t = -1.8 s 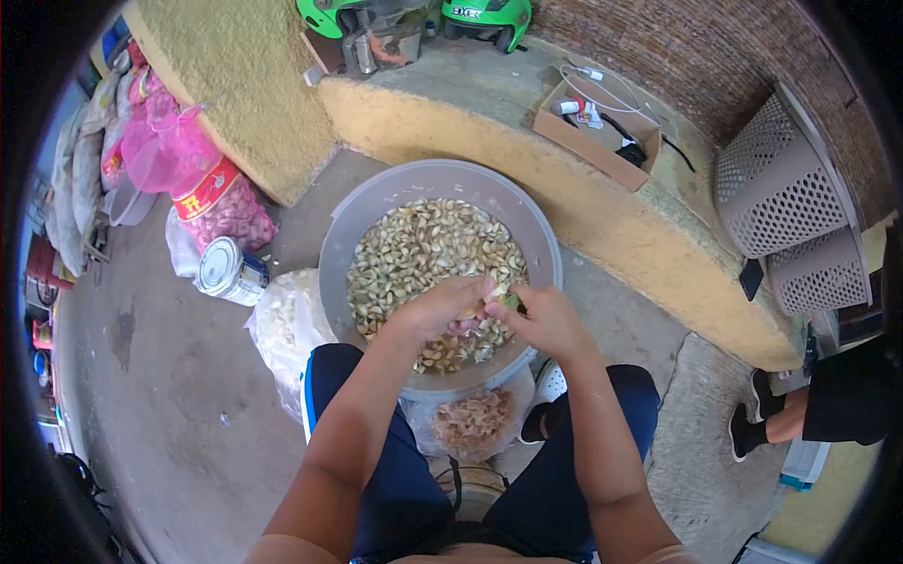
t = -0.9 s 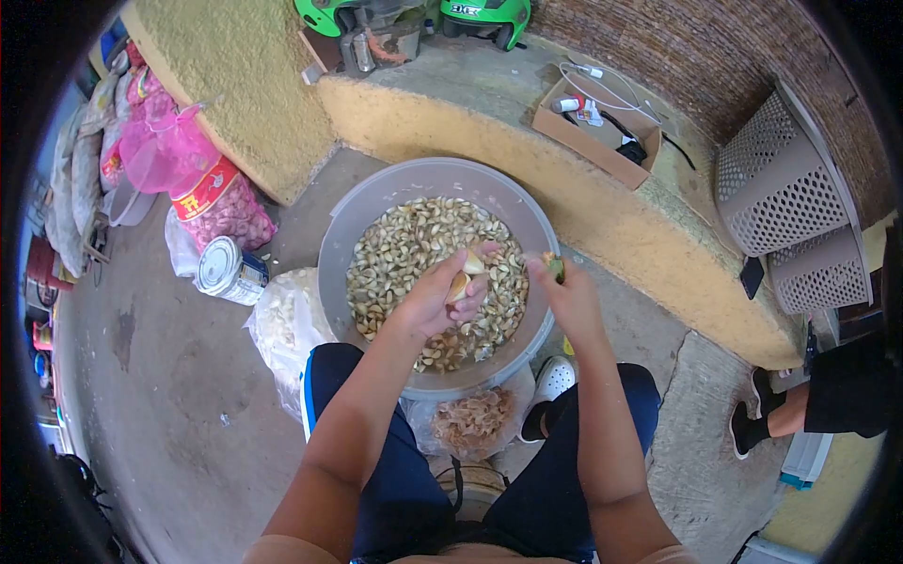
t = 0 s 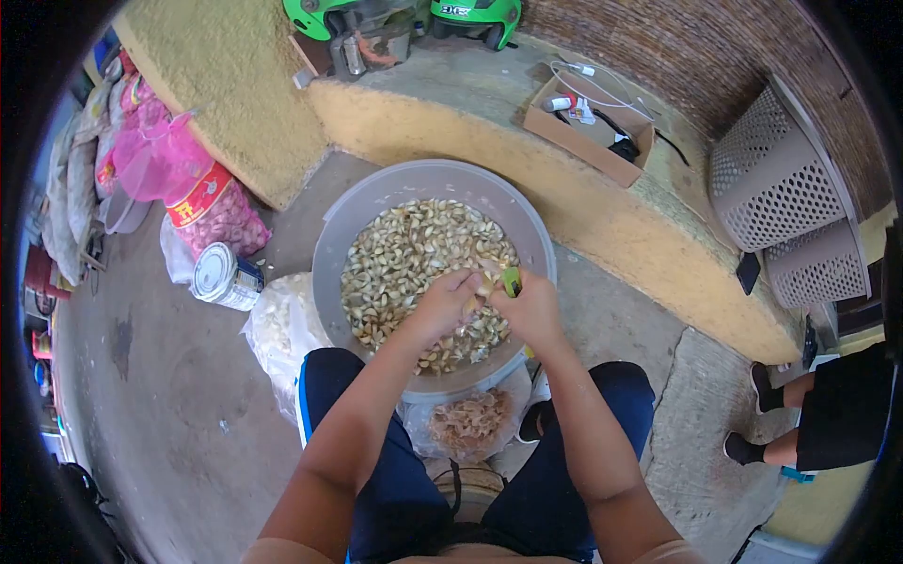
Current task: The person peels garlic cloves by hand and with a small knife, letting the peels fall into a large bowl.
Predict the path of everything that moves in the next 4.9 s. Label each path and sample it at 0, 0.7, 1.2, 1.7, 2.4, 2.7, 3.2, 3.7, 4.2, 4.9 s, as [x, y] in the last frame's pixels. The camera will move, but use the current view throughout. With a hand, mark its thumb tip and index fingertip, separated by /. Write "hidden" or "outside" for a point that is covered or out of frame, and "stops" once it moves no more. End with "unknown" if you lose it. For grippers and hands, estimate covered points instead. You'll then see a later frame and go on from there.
small yellow-green knife: [512, 285] [510, 287] [528, 280] [494, 306] [519, 349] [521, 352] [508, 313] [515, 316] [519, 319] [527, 307]
pale garlic clove: [483, 286] [480, 284] [456, 274] hidden hidden hidden hidden hidden hidden hidden
long garlic clove: hidden hidden [429, 306] [400, 307] [361, 307] [344, 307] [438, 280] [475, 294] [479, 302] [490, 305]
plump garlic clove: hidden hidden hidden hidden hidden [347, 324] [428, 315] hidden hidden hidden
left hand: [478, 276]/[485, 287] [481, 280]/[481, 288] [445, 280]/[460, 270] [316, 411]/[313, 422] [297, 370]/[304, 365] [329, 300]/[356, 281] [435, 283]/[449, 271] [479, 303]/[471, 293] [486, 318]/[481, 293] [487, 321]/[482, 308]
right hand: [491, 293]/[502, 288] [490, 288]/[498, 285] [506, 280]/[512, 277] [473, 311]/[495, 303] [470, 301]/[485, 320] [467, 309]/[486, 324] [485, 314]/[496, 312] [491, 298]/[493, 298] [498, 296]/[500, 298] [502, 297]/[507, 308]

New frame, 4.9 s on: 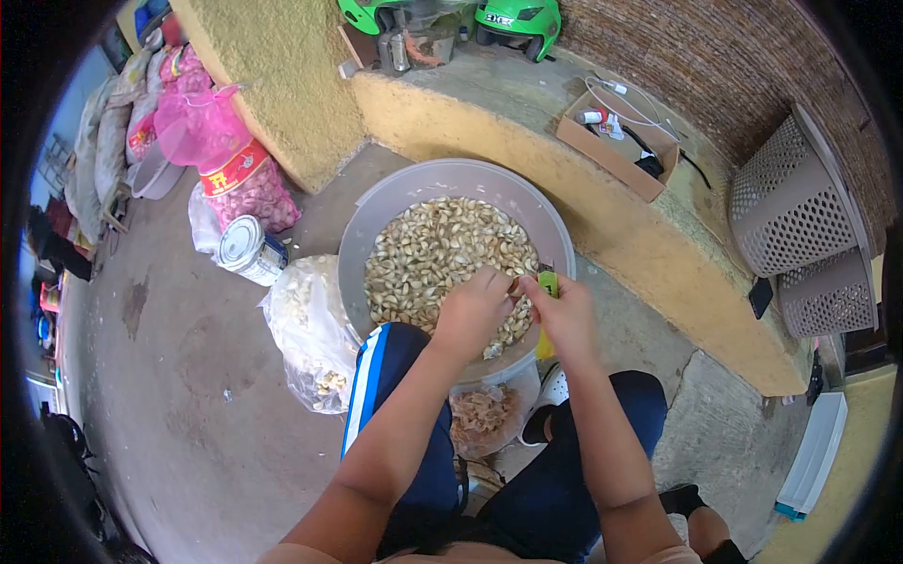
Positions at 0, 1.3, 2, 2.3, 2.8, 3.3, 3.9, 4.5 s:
small yellow-green knife: [547, 293] [550, 293] [542, 311] [483, 380] [478, 366] [499, 335] [546, 301] [541, 309]
long garlic clove: [514, 288] [499, 286] [434, 249] [345, 259] hidden hidden hidden hidden
plump garlic clove: hidden hidden hidden hidden hidden hidden [499, 270] [516, 275]
left hand: [509, 303]/[505, 290] [493, 282]/[503, 280] [425, 251]/[429, 247] [338, 261]/[343, 259] [317, 397]/[316, 398] [320, 317]/[319, 311] [506, 280]/[501, 259] [511, 284]/[504, 263]
right hand: [525, 281]/[528, 293] [531, 269]/[529, 284] [517, 300]/[518, 307] [486, 389]/[490, 381] [486, 381]/[486, 364] [497, 343]/[505, 334] [529, 284]/[526, 274] [529, 280]/[520, 275]

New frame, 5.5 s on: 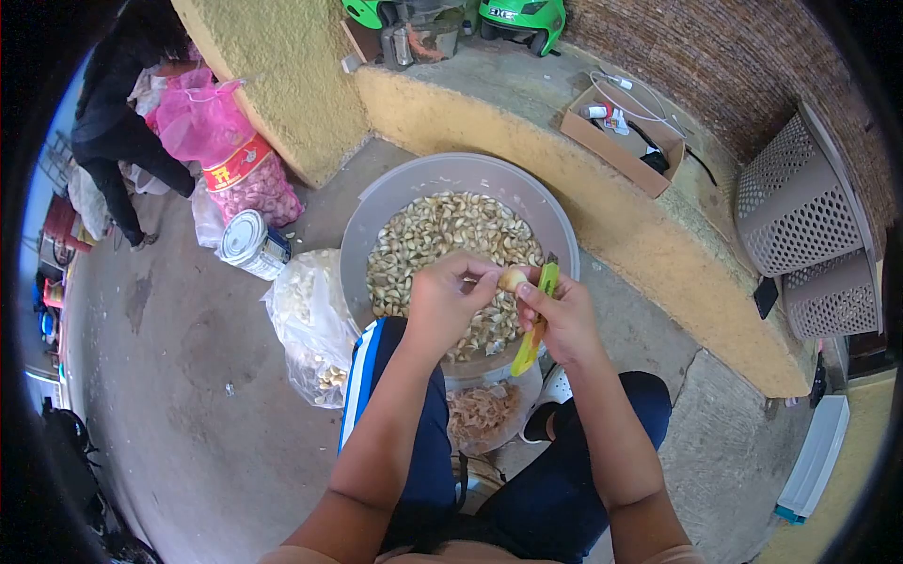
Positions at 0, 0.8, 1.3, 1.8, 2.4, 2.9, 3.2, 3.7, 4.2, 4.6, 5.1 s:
small yellow-green knife: [539, 306] [546, 325] [546, 322] [540, 323] [537, 298] [533, 299] [532, 298] [520, 304] [546, 308] stops
left hand: [494, 279]/[495, 271] [497, 302]/[502, 289] [497, 301]/[501, 291] [504, 276]/[511, 258] [500, 287]/[522, 281] [496, 292]/[513, 287] [498, 289]/[514, 287] [491, 263]/[510, 256] [490, 265]/[505, 253] [505, 276]/[507, 253] [498, 274]/[501, 265]
right hand: [522, 283]/[514, 276] [534, 285]/[518, 298] [532, 281]/[522, 297] [526, 285]/[516, 293] [507, 304]/[527, 299] [511, 301]/[533, 300] [511, 301]/[529, 305] [498, 305]/[522, 296] [525, 274]/[518, 281] [523, 277]/[521, 274] [515, 286]/[512, 279]

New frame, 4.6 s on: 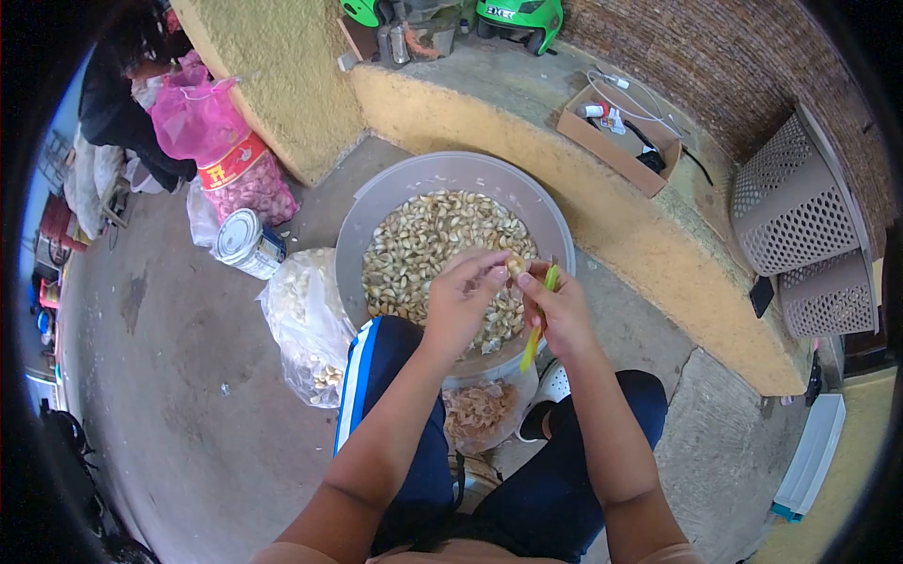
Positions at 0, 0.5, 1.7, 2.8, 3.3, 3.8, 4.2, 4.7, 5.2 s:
small yellow-green knife: [542, 306] [537, 309] [542, 300] [541, 322] [563, 305] [517, 300] [518, 289] [472, 302] [511, 293]
plump garlic clove: [515, 265] [509, 275] [510, 275] [512, 299] [538, 278] [497, 295] [499, 283] [448, 288] hidden
left hand: [503, 275]/[504, 253] [495, 273]/[498, 264] [491, 277]/[495, 271] [469, 268]/[470, 266] [477, 348]/[476, 345] [476, 388]/[475, 381] [452, 287]/[460, 274] [452, 288]/[453, 277] [320, 359]/[320, 367]
right hand: [521, 277]/[518, 273] [512, 285]/[509, 278] [514, 281]/[518, 271] [511, 312]/[502, 291] [536, 290]/[533, 273] [493, 306]/[495, 291] [497, 297]/[501, 274] [449, 306]/[445, 269] [477, 287]/[479, 270]

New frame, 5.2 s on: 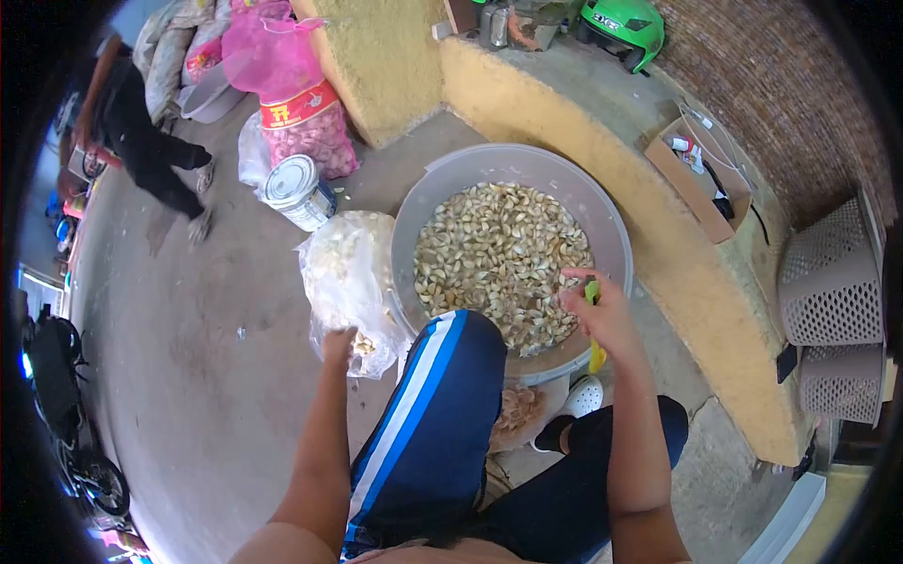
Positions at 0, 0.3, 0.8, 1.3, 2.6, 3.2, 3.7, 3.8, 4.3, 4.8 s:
small yellow-green knife: [594, 310] [610, 311] [631, 313] [625, 304] [554, 289] [558, 304] [562, 304] [563, 305] [557, 310] [556, 314]
left hand: [356, 327]/[353, 335] [348, 334]/[350, 346] [314, 286]/[311, 291] [352, 194]/[346, 196] [428, 208]/[426, 210] [444, 208]/[439, 207] [449, 228]/[446, 227] [452, 232]/[449, 230] [485, 253]/[476, 249] [519, 259]/[517, 263]
right hand: [564, 297]/[565, 279] [582, 288]/[583, 276] [610, 290]/[612, 289] [607, 284]/[613, 276] [543, 291]/[554, 287] [549, 303]/[553, 296] [555, 304]/[559, 298] [554, 306]/[556, 296] [551, 310]/[554, 303] [551, 316]/[555, 309]

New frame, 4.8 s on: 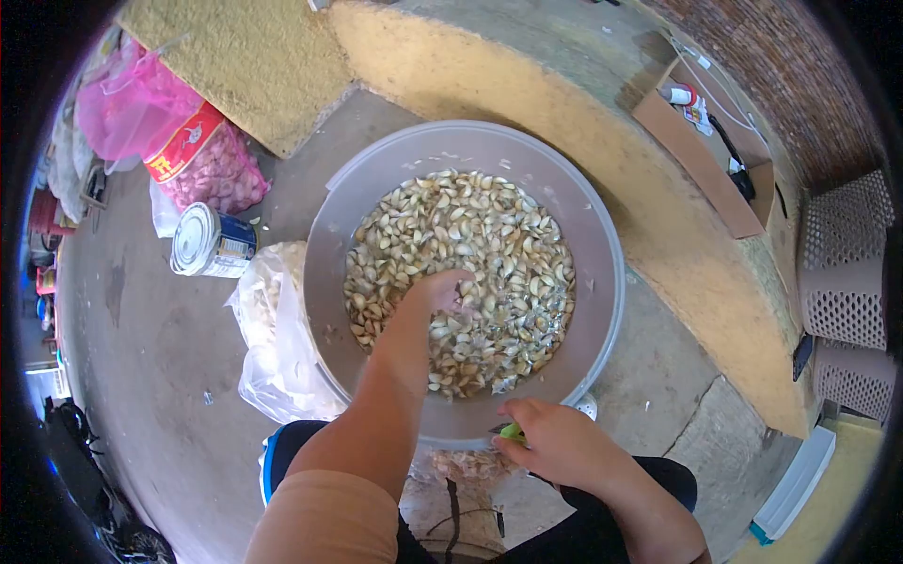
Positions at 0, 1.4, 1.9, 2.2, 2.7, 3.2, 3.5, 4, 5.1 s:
small yellow-green knife: [512, 431] [600, 415] [615, 425] [606, 405] [603, 396] [601, 382] [617, 393] [538, 461] [631, 506]
yellowish garlic clove: hidden [570, 363] [536, 361] [554, 358] [566, 314] [535, 322] [533, 317] [514, 327] [597, 509]
brownish garlic clove: hidden hidden [485, 353] [499, 354] [498, 341] [499, 349] [497, 339] [465, 352] [541, 515]
left hand: [472, 280]/[472, 279] [555, 361]/[548, 343] [535, 388]/[523, 341] [551, 394]/[543, 350] [517, 311]/[525, 292] [510, 302]/[551, 307] [510, 295]/[545, 299] [480, 314]/[509, 306] [613, 506]/[624, 478]
right hand: [503, 442]/[513, 416] [579, 381]/[573, 370] [608, 381]/[595, 353] [586, 364]/[575, 341] [569, 368]/[565, 351] [556, 363]/[563, 334] [573, 371]/[578, 354] [500, 482]/[502, 468] [561, 534]/[591, 483]

